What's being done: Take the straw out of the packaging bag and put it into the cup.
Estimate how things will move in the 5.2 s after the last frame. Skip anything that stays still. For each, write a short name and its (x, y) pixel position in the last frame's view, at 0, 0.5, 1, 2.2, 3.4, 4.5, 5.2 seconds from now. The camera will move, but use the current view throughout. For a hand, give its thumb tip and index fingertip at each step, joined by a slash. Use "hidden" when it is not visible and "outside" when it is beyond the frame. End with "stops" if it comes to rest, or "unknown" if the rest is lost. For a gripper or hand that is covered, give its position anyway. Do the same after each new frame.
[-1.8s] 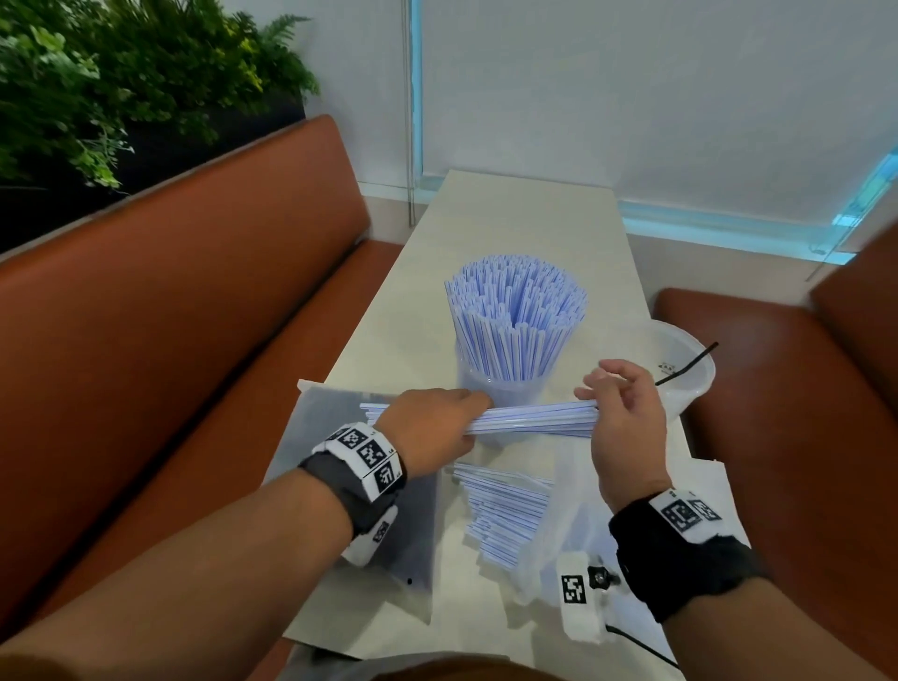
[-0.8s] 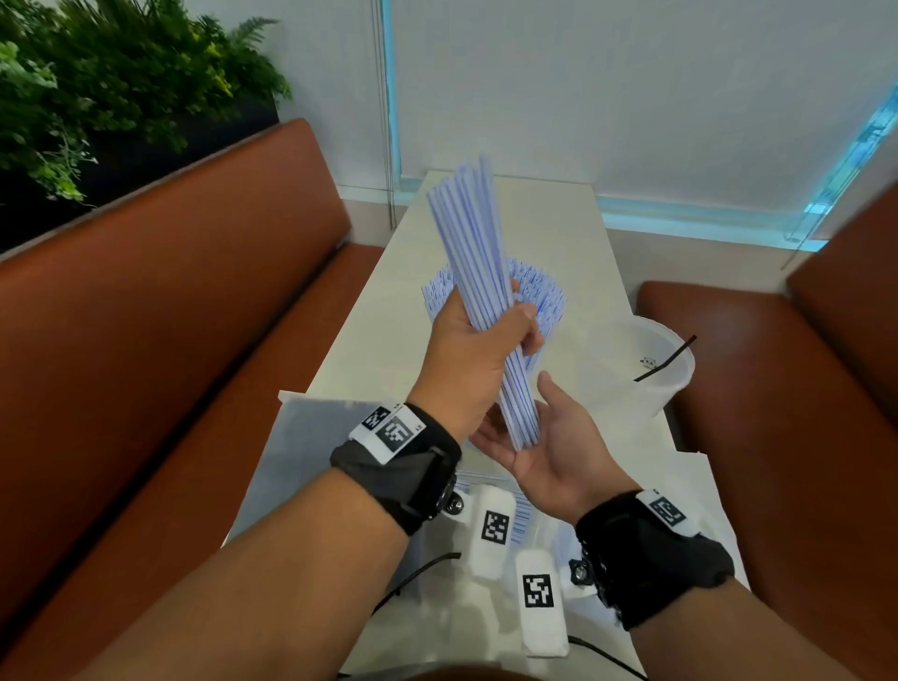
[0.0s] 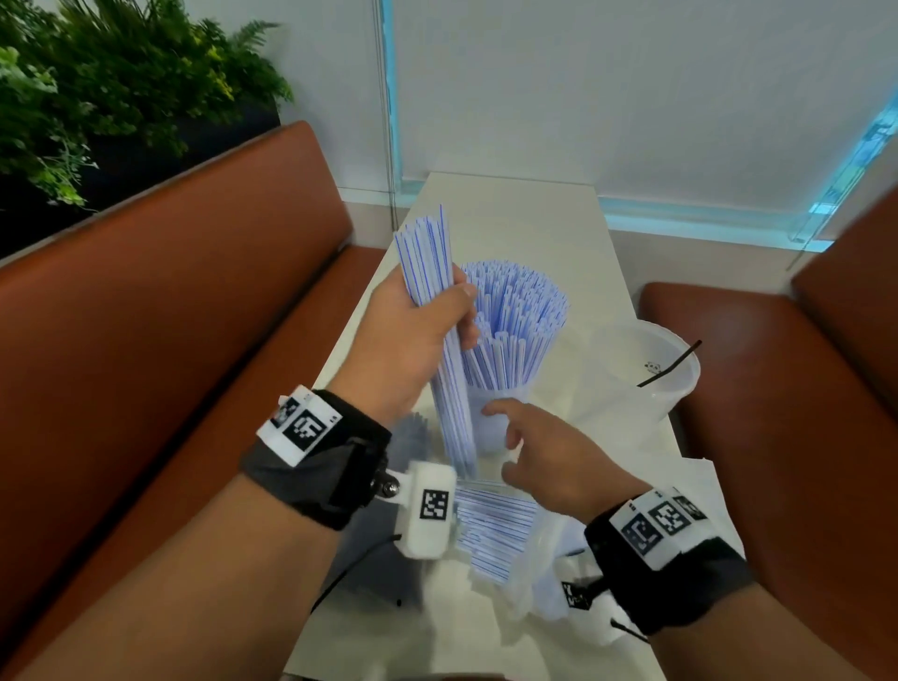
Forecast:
bunch of blue-striped straws: (443, 344) (438, 262) (477, 339) hidden hidden hidden hidden
bunch of blue-striped straws: hidden hidden hidden hidden (467, 461) (485, 400) (487, 317)
left hand: (469, 291)/(465, 294) (443, 208)/(430, 207) (518, 302)/(480, 275) (533, 411)/(517, 421) (480, 468)/(485, 469) (510, 406)/(509, 396) (516, 306)/(507, 300)
right hand: (500, 468)/(481, 415) (500, 398)/(508, 397) (502, 397)/(512, 397) (544, 470)/(568, 469) (558, 448)/(560, 433) (593, 369)/(554, 390) (540, 377)/(505, 390)

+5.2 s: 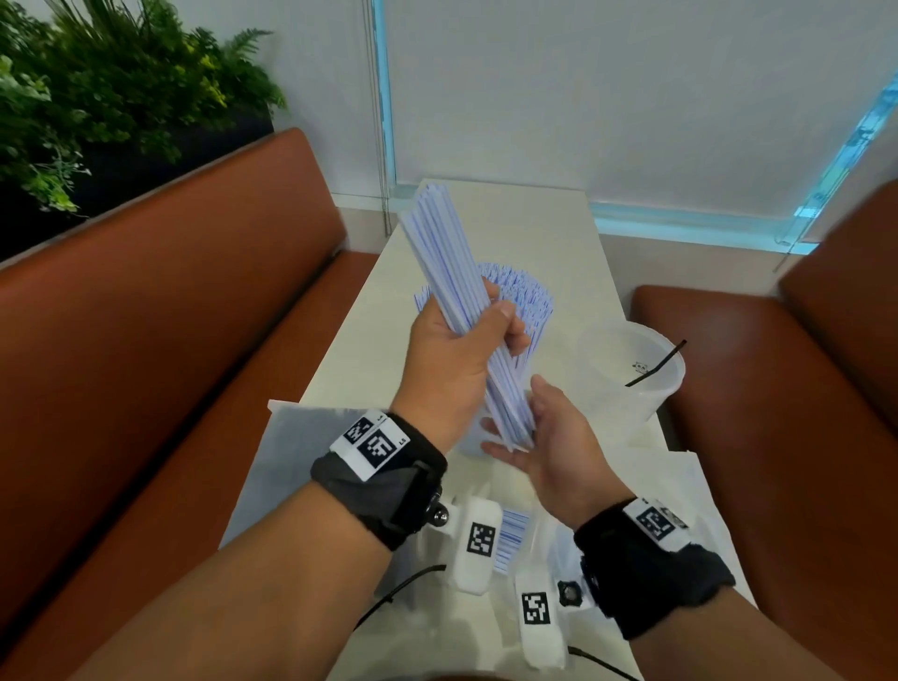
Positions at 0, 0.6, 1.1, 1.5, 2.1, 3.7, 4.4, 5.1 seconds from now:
bunch of blue-striped straws: (474, 317) (452, 336) (426, 260) (468, 333) hidden hidden hidden hidden
bunch of blue-striped straws: hidden hidden hidden hidden hidden (505, 499) (447, 440) (466, 317)
translucent packaging bag: (592, 528) (592, 528) (592, 528) (592, 528) (592, 528) (580, 533) (571, 535) (571, 535)
left hand: (502, 306)/(493, 301) (471, 289)/(470, 294) (424, 208)/(417, 209) (494, 305)/(468, 278) (519, 306)/(505, 252) (480, 492)/(485, 489) (410, 448)/(418, 442) (502, 300)/(495, 290)
right hand: (528, 376)/(494, 390) (464, 470)/(469, 429) (488, 395)/(493, 395) (486, 397)/(499, 399) (488, 396)/(495, 395) (549, 446)/(541, 444) (547, 387)/(518, 390) (557, 379)/(514, 400)

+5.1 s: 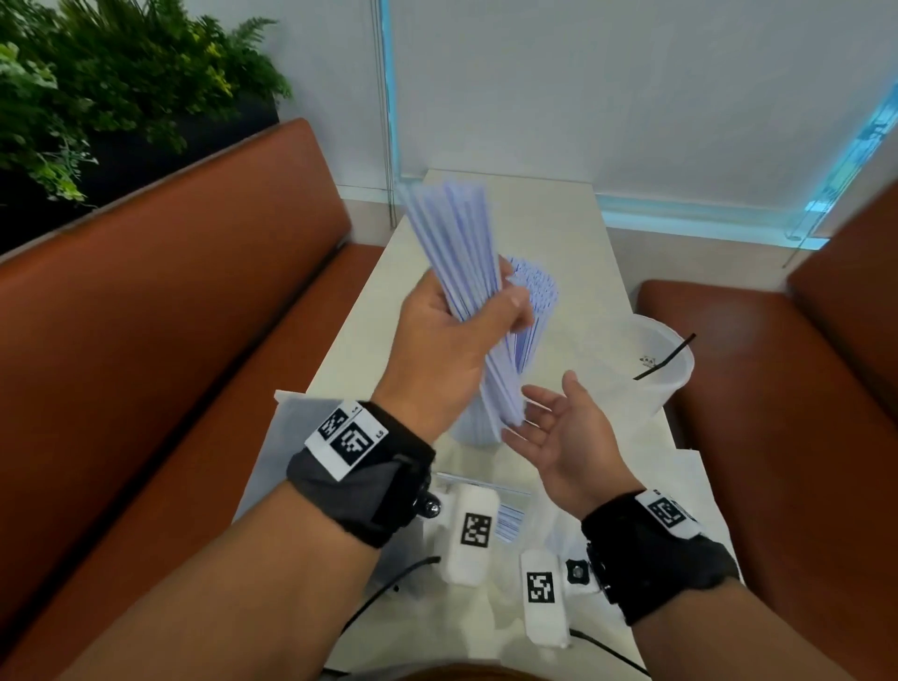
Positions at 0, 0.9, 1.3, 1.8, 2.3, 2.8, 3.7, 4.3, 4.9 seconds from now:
bunch of blue-striped straws: (477, 306) (461, 323) (450, 275) (471, 308) (482, 310) hidden hidden hidden hidden
bunch of blue-striped straws: (511, 521) (511, 521) (511, 521) (511, 521) (511, 521) (511, 521) (464, 476) (437, 451) (428, 423)
translucent packaging bag: (586, 531) (586, 531) (586, 531) (586, 531) (586, 531) (586, 531) (576, 522) stops
left hand: (512, 290)/(506, 279) (495, 298)/(474, 278) (475, 245)/(466, 240) (489, 285)/(481, 283) (521, 243)/(484, 176) (514, 331)/(515, 280) (510, 523)/(525, 494) (461, 474)/(458, 456) (449, 429)/(451, 420)
right hand: (564, 372)/(521, 392) (482, 414)/(504, 426) (507, 409)/(506, 372) (496, 387)/(502, 387) (496, 386)/(500, 383) (496, 386)/(497, 378) (559, 436)/(548, 452) (554, 443)/(547, 418) (532, 391)/(513, 400)

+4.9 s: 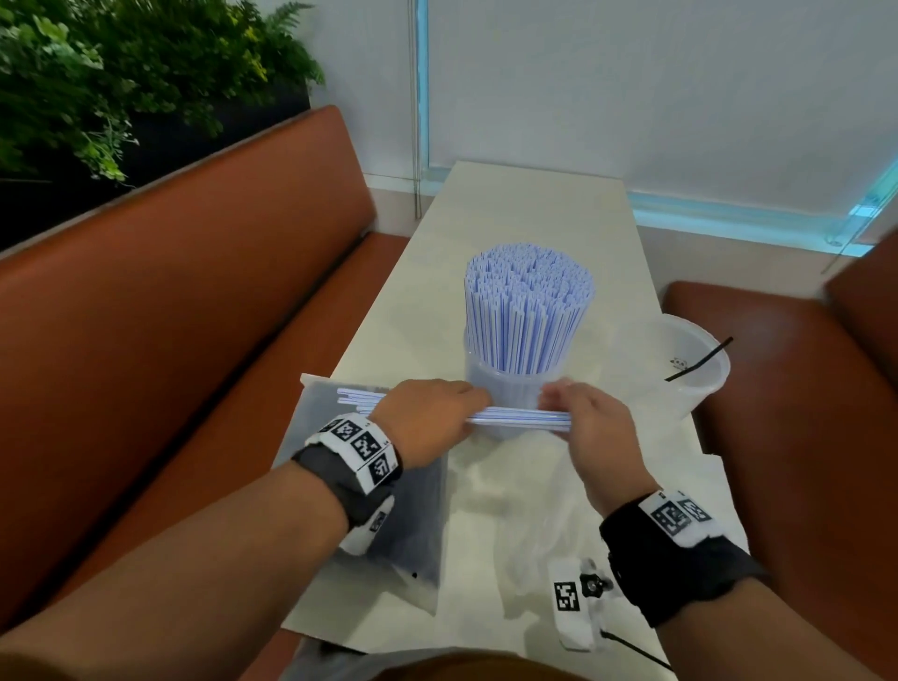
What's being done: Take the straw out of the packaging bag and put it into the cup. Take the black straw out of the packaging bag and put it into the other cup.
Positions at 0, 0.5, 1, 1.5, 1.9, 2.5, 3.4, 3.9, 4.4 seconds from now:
bunch of blue-striped straws: (456, 413) (521, 306) (501, 294) (502, 312) (491, 237) hidden hidden hidden hidden
clear cup of blue-striped straws: (518, 345) (518, 345) (518, 345) (518, 345) (518, 345) (518, 345) (518, 345) (514, 315) (522, 293)
left hand: (474, 421)/(476, 412) (560, 293)/(542, 300) (532, 268)/(521, 274) (539, 245)/(531, 256) (516, 153)/(509, 169) (553, 247)/(509, 207) (575, 313)/(582, 263) (553, 290)/(551, 247) (579, 298)/(561, 287)
right hand: (561, 387)/(542, 395) (589, 367)/(543, 387) (549, 361)/(504, 384) (487, 422)/(508, 415) (524, 378)/(531, 381) (522, 377)/(530, 381) (520, 378)/(526, 369) (516, 349)/(524, 351) (583, 420)/(578, 413)

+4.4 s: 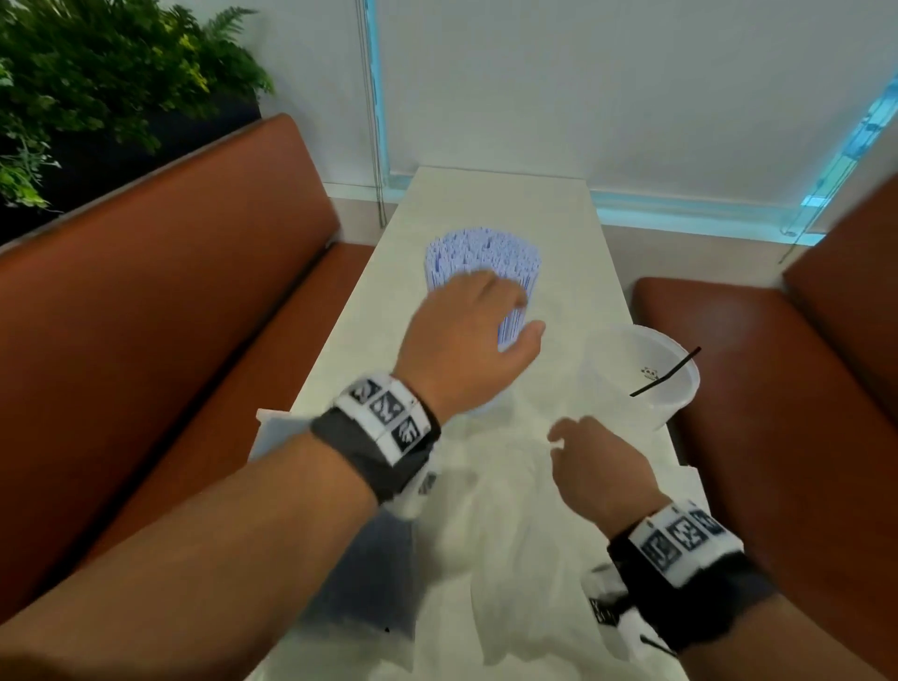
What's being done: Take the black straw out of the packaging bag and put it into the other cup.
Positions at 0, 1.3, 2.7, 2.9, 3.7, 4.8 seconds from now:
translucent packaging bag: (561, 555) (531, 515) (533, 489) (536, 495) (531, 474) (507, 470)
left hand: (540, 326)/(522, 313) (503, 330)/(495, 353) (461, 357)/(455, 356) (415, 328)/(419, 326) (444, 405)/(447, 422) (416, 397)/(428, 386)
right hand: (556, 443)/(551, 434) (561, 434)/(568, 444) (567, 441)/(572, 426) (564, 457)/(571, 444) (602, 408)/(597, 398) (625, 406)/(561, 434)

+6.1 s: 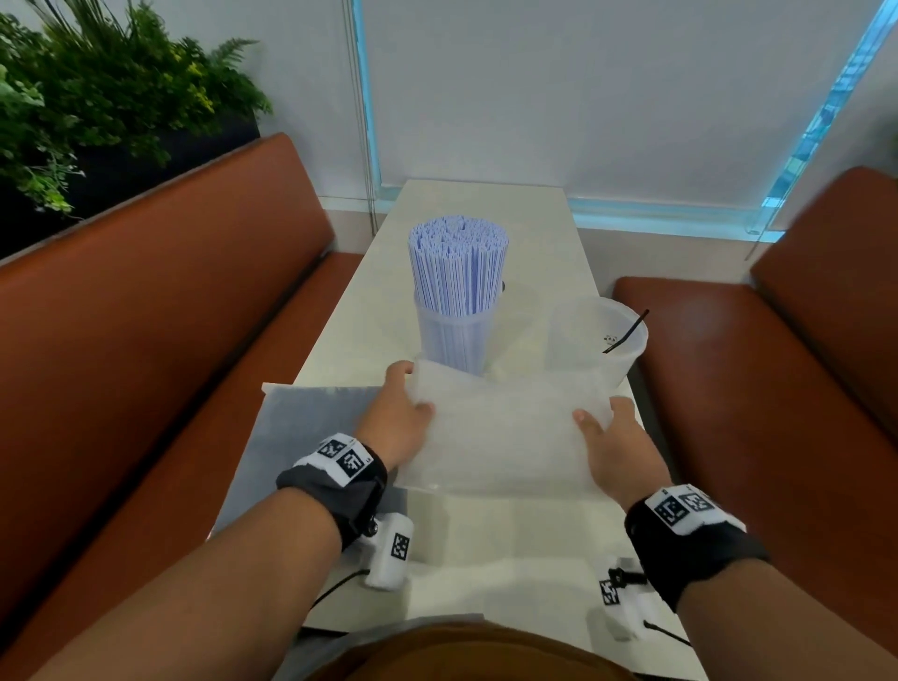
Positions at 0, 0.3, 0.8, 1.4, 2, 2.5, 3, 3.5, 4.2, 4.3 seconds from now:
translucent packaging bag: (505, 430) (547, 485) (528, 517) (530, 542) (544, 513) (522, 458) (510, 437) stops
bag of black straws: (312, 466) (312, 466) (312, 466) (312, 466) (312, 466) (312, 466) (312, 466) (329, 472) (312, 395) (317, 351)
left hand: (427, 401)/(416, 366) (526, 497)/(523, 436) (519, 576)/(514, 485) (524, 605)/(517, 499) (549, 533)/(519, 481) (544, 354)/(556, 349) (504, 373)/(510, 338) (328, 420)/(289, 396) (313, 350)/(254, 327) (323, 310)/(259, 287)
right hand: (581, 408)/(599, 408) (602, 472)/(629, 447) (524, 564)/(550, 469) (526, 599)/(548, 488) (541, 491)/(553, 449) (591, 370)/(589, 375) (571, 394)/(550, 352) (369, 431)/(397, 449) (350, 362)/(368, 359) (361, 327)/(389, 315)

